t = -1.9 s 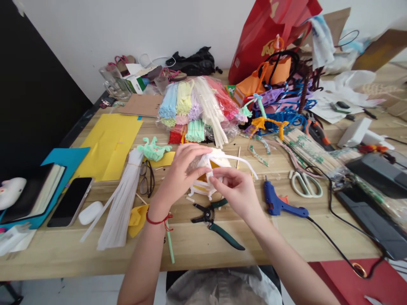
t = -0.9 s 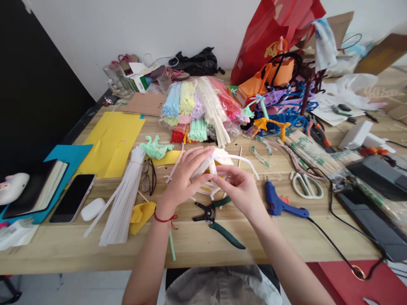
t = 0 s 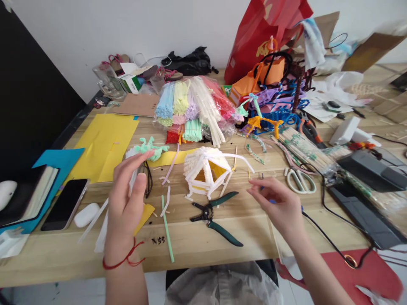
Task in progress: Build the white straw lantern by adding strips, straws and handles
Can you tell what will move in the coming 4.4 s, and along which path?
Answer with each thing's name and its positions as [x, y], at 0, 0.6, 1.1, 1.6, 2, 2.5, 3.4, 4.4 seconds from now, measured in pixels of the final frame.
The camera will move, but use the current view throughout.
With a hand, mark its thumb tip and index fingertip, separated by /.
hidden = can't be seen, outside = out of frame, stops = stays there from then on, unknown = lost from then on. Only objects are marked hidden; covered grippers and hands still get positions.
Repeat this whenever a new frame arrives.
green-handled cutting pliers: [210, 214] [210, 214] [211, 216] [239, 220] [228, 212] [226, 224] [218, 225] [214, 214]
small white straw piece: hidden hidden [190, 198] [190, 197] [215, 205] hidden hidden [200, 164]
left hand: [145, 177]/[151, 153] [187, 202]/[190, 203] [187, 199]/[188, 201] [190, 200]/[187, 198] [209, 206]/[199, 196] [217, 227]/[214, 203] [200, 215]/[189, 196] [198, 170]/[191, 163]
right hand: [250, 192]/[249, 185] [238, 205]/[230, 201] [215, 233]/[215, 201] [242, 232]/[227, 202] [233, 221]/[223, 193] [233, 238]/[218, 222] [222, 241]/[213, 228] [212, 226]/[211, 202]

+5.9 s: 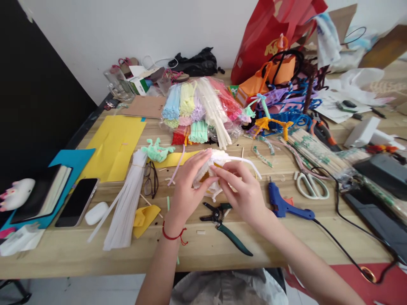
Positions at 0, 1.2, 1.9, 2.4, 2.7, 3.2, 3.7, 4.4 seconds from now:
thin wooden stick: [242, 155] [242, 155] [242, 155] [242, 155] [242, 155] [242, 155] [247, 159] [236, 211]
small white straw piece: [211, 168] [214, 171] [215, 173] [217, 176] stops
left hand: [217, 178]/[214, 155] [215, 185]/[211, 162] [216, 187]/[211, 164] [208, 184]/[199, 158] [165, 172]/[159, 170] [167, 207]/[165, 198] [173, 214]/[174, 207] [228, 225]/[231, 226]
right hand: [224, 179]/[212, 169] [213, 166]/[209, 176] [217, 168]/[216, 186] [223, 173]/[215, 174] [262, 196]/[266, 197] [252, 158]/[249, 157] [247, 153]/[245, 151] [238, 210]/[239, 198]

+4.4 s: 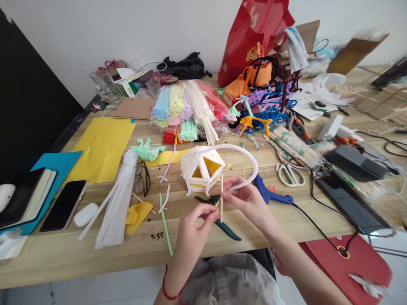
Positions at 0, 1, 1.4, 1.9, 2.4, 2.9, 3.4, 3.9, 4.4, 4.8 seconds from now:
green-handled cutting pliers: [215, 214] [215, 214] [215, 214] [215, 214] [215, 214] [215, 214] [215, 214] [215, 214] [212, 210] [216, 206]
thin wooden stick: [222, 198] [198, 179] [198, 179] [198, 179] [198, 177] [199, 176] [197, 175] [190, 187] [172, 203] [180, 200]
left hand: [216, 211]/[219, 212] [201, 194]/[201, 191] [202, 193]/[202, 190] [203, 192]/[203, 190] [201, 185]/[208, 192] [202, 184]/[211, 183] [199, 183]/[207, 196] [189, 198]/[194, 216] [170, 215]/[171, 234] [176, 214]/[176, 232]
right hand: [223, 195]/[224, 186] [208, 169]/[207, 165] [195, 168]/[206, 164] [196, 166]/[208, 163] [195, 169]/[208, 163] [194, 169]/[207, 164] [194, 170]/[205, 162] [218, 179]/[215, 171] [224, 224]/[218, 195] [223, 219]/[216, 198]

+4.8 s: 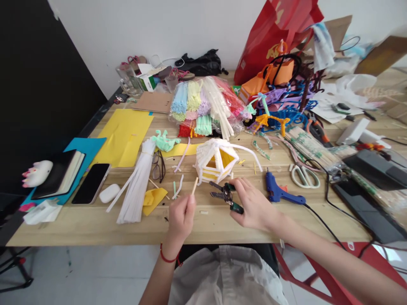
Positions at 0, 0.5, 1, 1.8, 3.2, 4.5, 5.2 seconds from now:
green-handled cutting pliers: [228, 196] [222, 197] [227, 200] [232, 208] [239, 183] [257, 177] [257, 177]
thin wooden stick: [195, 186] [215, 189] [222, 191] [215, 208] [212, 192] [228, 179] [226, 185]
left hand: [192, 198]/[191, 215] [210, 197]/[210, 210] [214, 198]/[214, 210] [222, 208]/[224, 196] [197, 206]/[203, 194] [223, 194]/[227, 178] [223, 193]/[217, 176]
right hand: [234, 209]/[228, 189] [233, 214]/[222, 192] [236, 215]/[226, 195] [240, 225]/[226, 214] [236, 188]/[250, 179] [233, 185]/[230, 183] [232, 189]/[227, 181]

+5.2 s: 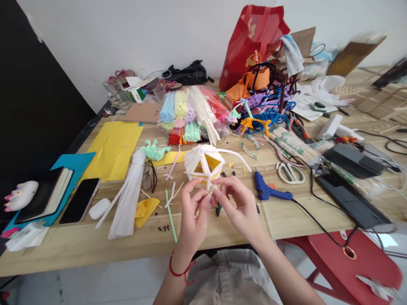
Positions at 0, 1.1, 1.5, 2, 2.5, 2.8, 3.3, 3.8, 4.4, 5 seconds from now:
thin wooden stick: [211, 189] [212, 194] [211, 189] [209, 190] [214, 197] [214, 187] [215, 193] [210, 192] [204, 189] [201, 183]
short white pipe cleaner: hidden [230, 223] [228, 219] [229, 213] [222, 197] [219, 188] [218, 191] [218, 194] [212, 190] [210, 184]
left hand: [209, 197]/[202, 181] [205, 200]/[212, 195] [200, 201]/[210, 192] [210, 196]/[208, 187] [211, 191]/[212, 189] [204, 185]/[208, 187] [211, 194]/[213, 196] [219, 194]/[217, 193] [212, 190]/[209, 194] [207, 186]/[206, 190]
right hand: [217, 192]/[212, 185] [217, 196]/[215, 193] [214, 191]/[212, 193] [219, 186]/[220, 191] [222, 194]/[224, 193] [224, 191]/[223, 190] [222, 188]/[223, 189] [225, 194]/[221, 191] [217, 193]/[210, 194] [214, 189]/[210, 183]

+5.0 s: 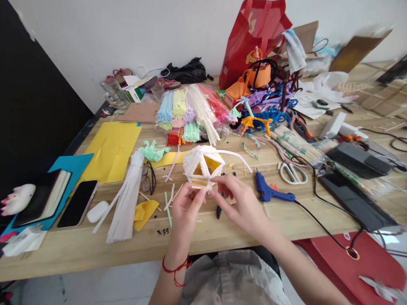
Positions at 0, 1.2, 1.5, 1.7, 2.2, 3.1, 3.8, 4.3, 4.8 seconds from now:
thin wooden stick: [200, 187] [205, 192] [205, 192] [205, 192] [205, 193] [204, 194] [206, 189] [211, 193] [208, 186]
short white pipe cleaner: [209, 186] [212, 211] [212, 211] [212, 211] [211, 213] [212, 193] [214, 192] [218, 198] [215, 191]
left hand: [207, 191]/[206, 194] [210, 192]/[212, 201] [211, 193]/[212, 201] [211, 193]/[213, 201] [210, 193]/[211, 202] [212, 195]/[210, 194] [211, 194]/[213, 196] [214, 198]/[214, 200] [211, 193]/[212, 193]
right hand: [213, 194]/[210, 187] [215, 192]/[217, 193] [215, 192]/[217, 194] [215, 192]/[217, 191] [216, 192]/[217, 194] [214, 192]/[215, 194] [218, 198]/[210, 200] [219, 199]/[227, 207] [217, 198]/[211, 198]

